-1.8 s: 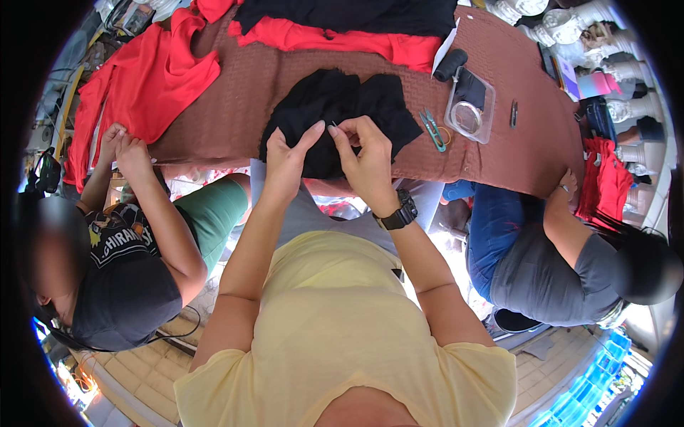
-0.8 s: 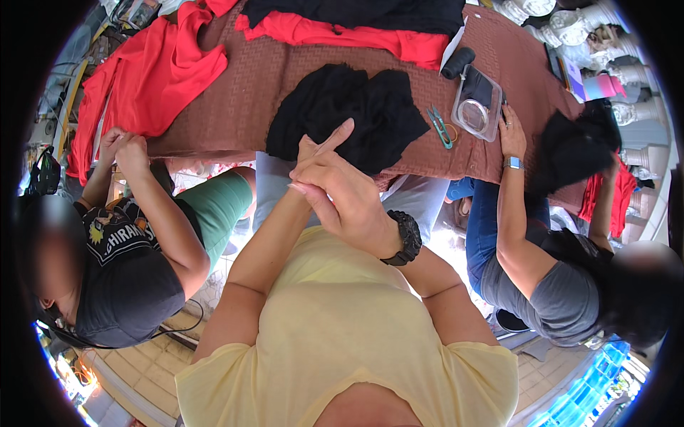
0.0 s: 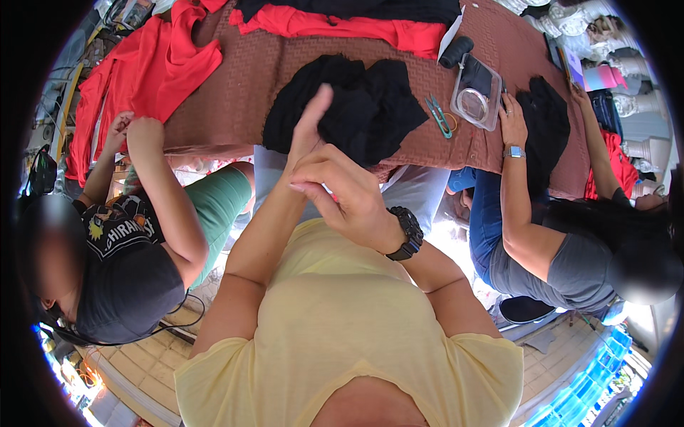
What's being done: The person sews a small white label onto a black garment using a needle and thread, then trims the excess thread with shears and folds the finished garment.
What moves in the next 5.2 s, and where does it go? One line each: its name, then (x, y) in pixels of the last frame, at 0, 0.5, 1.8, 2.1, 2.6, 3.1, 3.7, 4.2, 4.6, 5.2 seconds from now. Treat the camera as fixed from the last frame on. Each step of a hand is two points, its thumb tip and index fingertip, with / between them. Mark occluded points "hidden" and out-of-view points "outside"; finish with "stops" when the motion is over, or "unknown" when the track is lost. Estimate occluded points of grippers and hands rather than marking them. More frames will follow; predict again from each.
sewing needle with thread: hidden hidden hidden hidden (355, 96) (356, 92) (364, 85) (364, 83) (366, 85) (369, 94)
left hand: (332, 99)/(345, 94) (345, 91)/(347, 110) (337, 91)/(357, 98) (338, 89)/(355, 96) (338, 91)/(354, 97) (339, 92)/(353, 97) (336, 87)/(349, 106) (334, 92)/(355, 86) (343, 89)/(358, 88) (344, 101)/(357, 113)
right hand: (302, 186)/(299, 177) (351, 127)/(353, 116) (355, 109)/(354, 103) (353, 108)/(354, 103) (354, 109)/(354, 104) (355, 106)/(357, 102) (363, 116)/(371, 107) (361, 107)/(368, 102) (378, 104)/(381, 99) (365, 111)/(371, 109)

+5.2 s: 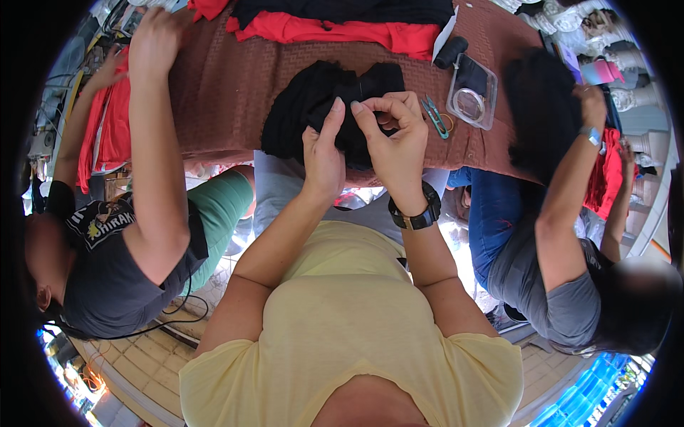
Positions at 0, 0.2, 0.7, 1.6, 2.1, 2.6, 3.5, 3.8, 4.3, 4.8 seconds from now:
sewing needle with thread: (360, 92) (360, 92) (360, 92) (360, 93) (355, 95) (354, 91) (361, 36) (356, 30) outside (378, 3)
left hand: (336, 99)/(348, 111) (333, 103)/(349, 98) (337, 97)/(353, 97) (359, 106)/(356, 96) (352, 99)/(358, 99) (352, 102)/(353, 100) (351, 106)/(351, 108) (348, 103)/(351, 105) (359, 114)/(357, 115) (349, 103)/(346, 110)
right hand: (357, 108)/(363, 107) (368, 102)/(371, 103) (379, 105)/(370, 95) (373, 90)/(377, 88) (363, 105)/(367, 103) (357, 120)/(365, 112) (369, 36)/(365, 41) (362, 29)/(359, 33) outside/(371, 6) outside/(364, 4)

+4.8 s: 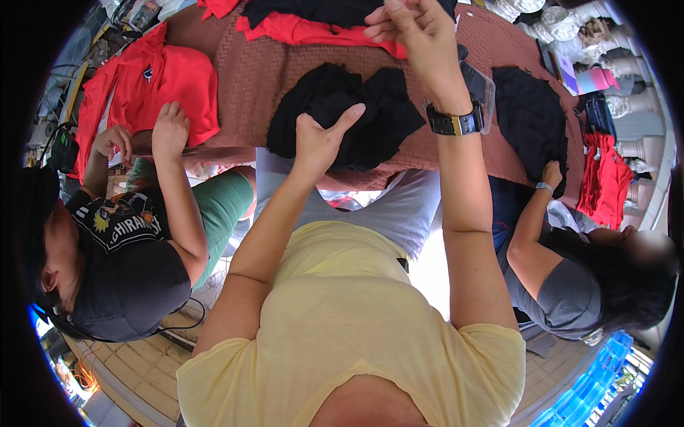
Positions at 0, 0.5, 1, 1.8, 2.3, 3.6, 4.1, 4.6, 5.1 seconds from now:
sewing needle with thread: (388, 14) (388, 17) (353, 24) hidden hidden hidden hidden hidden hidden
teal thread snips: hidden hidden hidden (442, 110) (439, 120) (324, 145) (320, 136) (323, 139) (340, 138)
left hand: (358, 108)/(355, 115) (344, 104)/(322, 131) (349, 81)/(347, 77) (308, 88)/(314, 90) (301, 95)/(308, 97) (295, 97)/(302, 97) (291, 100)/(300, 98) (296, 100)/(305, 100) (297, 95)/(303, 97)
right hand: outside/(377, 16) (391, 16)/(386, 21) (360, 23)/(355, 29) (441, 114)/(447, 109) (432, 117)/(436, 107) (327, 129)/(308, 146) (325, 119)/(311, 139) (325, 117)/(314, 135) (342, 117)/(340, 132)

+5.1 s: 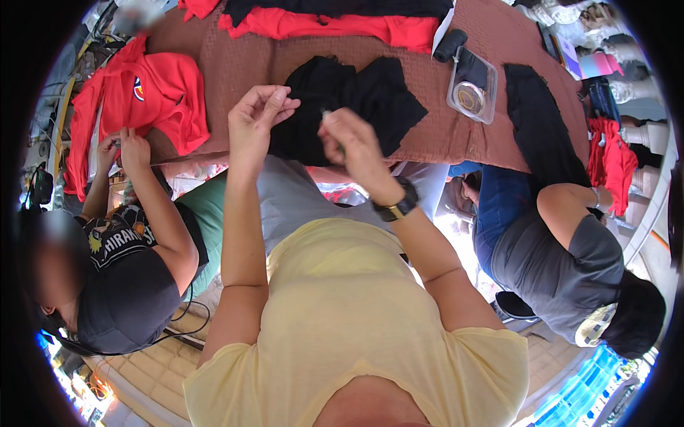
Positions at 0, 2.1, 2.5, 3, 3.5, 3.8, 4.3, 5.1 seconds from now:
black garment with small label: (347, 107) (347, 107) (341, 106) (331, 95) (337, 50) (340, 53) (331, 89) (311, 79)
teal thread snips: (331, 133) (428, 81) (428, 81) hidden hidden hidden hidden hidden
small white sticker: hidden hidden hidden hidden hidden outside (386, 4) (349, 66)
left hand: (282, 91)/(289, 93) (273, 105)/(272, 96) (284, 121)/(275, 118) (221, 17)/(233, 11) outside (190, 49)/(248, 32) (166, 73)/(177, 68) (177, 133)/(182, 126)
right hand: (332, 112)/(330, 127) (491, 63)/(495, 54) (352, 153)/(351, 135) (405, 29)/(384, 33) outside/(347, 5) outside (471, 54)/(460, 48) (444, 96)/(437, 96)

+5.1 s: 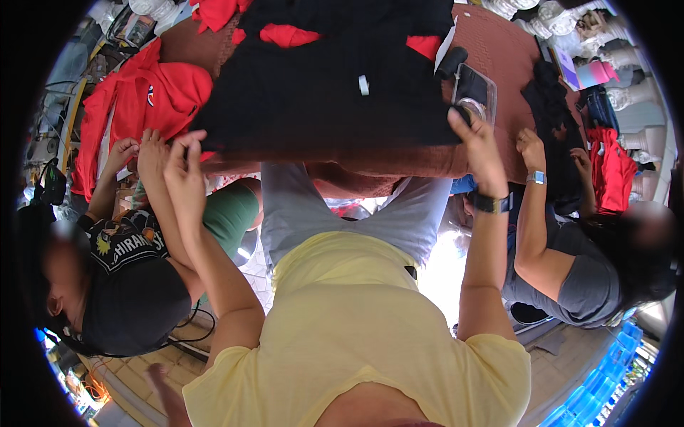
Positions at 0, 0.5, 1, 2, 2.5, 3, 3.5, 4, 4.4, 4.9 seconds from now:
black garment with small label: (326, 96) (330, 114) (330, 114) (330, 114) (330, 114) (330, 114) (326, 112) (292, 122) (272, 72) (397, 111)
small white sticker: (363, 84) (366, 119) (367, 120) (368, 125) (435, 90) (456, 94) stops
left hand: (194, 141)/(200, 135) (293, 128)/(293, 112) (365, 132)/(364, 102) (365, 137)/(360, 121) (362, 130)/(359, 114) (308, 120)/(310, 108) (343, 152)/(341, 132) (302, 154)/(301, 130) (287, 59)/(295, 38) (245, 99)/(282, 88)
right hand: (451, 113)/(445, 113) (408, 135)/(409, 131) (370, 113)/(372, 111) (374, 120)/(372, 118) (440, 89)/(442, 89) (458, 93)/(477, 89) (404, 81)/(408, 78) (230, 266)/(223, 252) (400, 21)/(350, 16) (475, 41)/(452, 31)

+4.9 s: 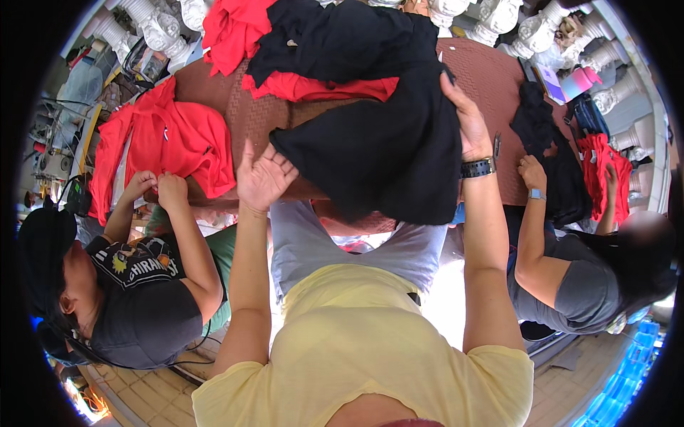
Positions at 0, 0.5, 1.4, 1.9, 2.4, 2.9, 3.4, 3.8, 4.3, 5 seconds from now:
black garment with small label: (385, 149) (319, 100) (315, 58) (324, 48) (327, 52) (337, 150) (344, 151) stops
black shirt with printed graphic: (344, 43) (344, 43) (344, 43) (344, 43) (344, 43) (344, 43) (344, 43) (369, 24) (394, 6) (393, 13)
left hand: (253, 143)/(284, 133) (185, 62)/(186, 66) (158, 28)/(157, 13) (166, 28)/(169, 18) (156, 46)/(149, 44) (259, 116)/(255, 97) (381, 50)/(379, 27) (320, 7)/(314, 9) (359, 12)/(356, 3) (359, 45)/(356, 20)
right hand: (446, 78)/(426, 71) (459, 45)/(443, 40) outside (483, 13)/(477, 3) (488, 13)/(495, 20) (422, 186)/(435, 173) (416, 190)/(424, 184) (419, 189)/(424, 186) (414, 191)/(420, 183) (409, 189)/(416, 184)

